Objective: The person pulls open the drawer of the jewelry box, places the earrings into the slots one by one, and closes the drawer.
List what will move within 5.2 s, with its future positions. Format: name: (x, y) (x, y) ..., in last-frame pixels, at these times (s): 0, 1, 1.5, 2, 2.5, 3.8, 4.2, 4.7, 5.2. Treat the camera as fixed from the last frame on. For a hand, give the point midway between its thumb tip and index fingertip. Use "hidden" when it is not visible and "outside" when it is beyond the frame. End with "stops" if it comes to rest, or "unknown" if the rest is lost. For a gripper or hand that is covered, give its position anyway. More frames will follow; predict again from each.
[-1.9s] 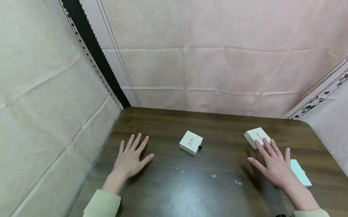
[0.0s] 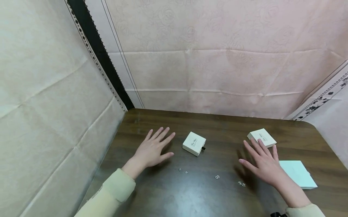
white jewelry box with black pull tab: (194, 143) (194, 143) (194, 143) (196, 144) (196, 144) (194, 142) (188, 140) (182, 140) (180, 139)
left hand: (173, 144) (193, 145) (195, 146) (197, 149) (198, 149) (197, 146) (192, 144) (186, 143) (184, 141)
right hand: (240, 151) (228, 153) (225, 154) (218, 155) (212, 155) (210, 156) (208, 155) (202, 151) (195, 144)

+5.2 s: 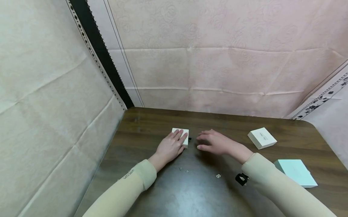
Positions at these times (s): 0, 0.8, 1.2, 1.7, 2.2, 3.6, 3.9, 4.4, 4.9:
right hand: (196, 143) (191, 140) stops

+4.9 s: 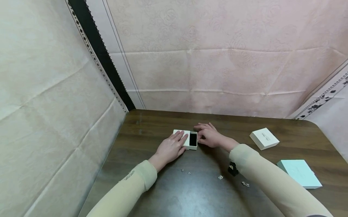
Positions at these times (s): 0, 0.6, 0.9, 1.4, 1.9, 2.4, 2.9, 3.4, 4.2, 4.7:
right hand: (199, 142) (200, 142) (200, 141) (203, 140) (201, 147) (197, 156) (191, 165) (184, 170) (182, 169) (181, 169)

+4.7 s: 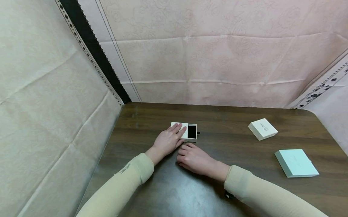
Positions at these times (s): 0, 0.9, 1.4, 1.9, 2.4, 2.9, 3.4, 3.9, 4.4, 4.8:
right hand: (178, 163) (182, 163) (189, 159) (195, 150) (196, 143) (193, 137) (191, 132) stops

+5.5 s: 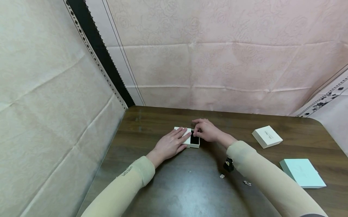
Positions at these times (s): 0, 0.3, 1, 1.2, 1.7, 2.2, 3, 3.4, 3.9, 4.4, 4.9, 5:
right hand: (193, 135) (194, 135) (194, 134) (196, 134) (200, 144) (198, 155) (192, 171) (189, 171) (188, 171) (189, 170) (191, 170) (192, 170)

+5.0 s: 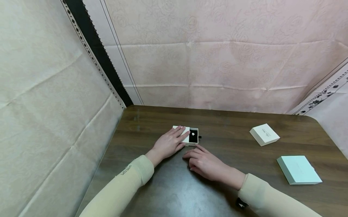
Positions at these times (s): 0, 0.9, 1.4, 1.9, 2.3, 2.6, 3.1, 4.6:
right hand: (191, 169) (195, 151) (196, 142) (194, 139) stops

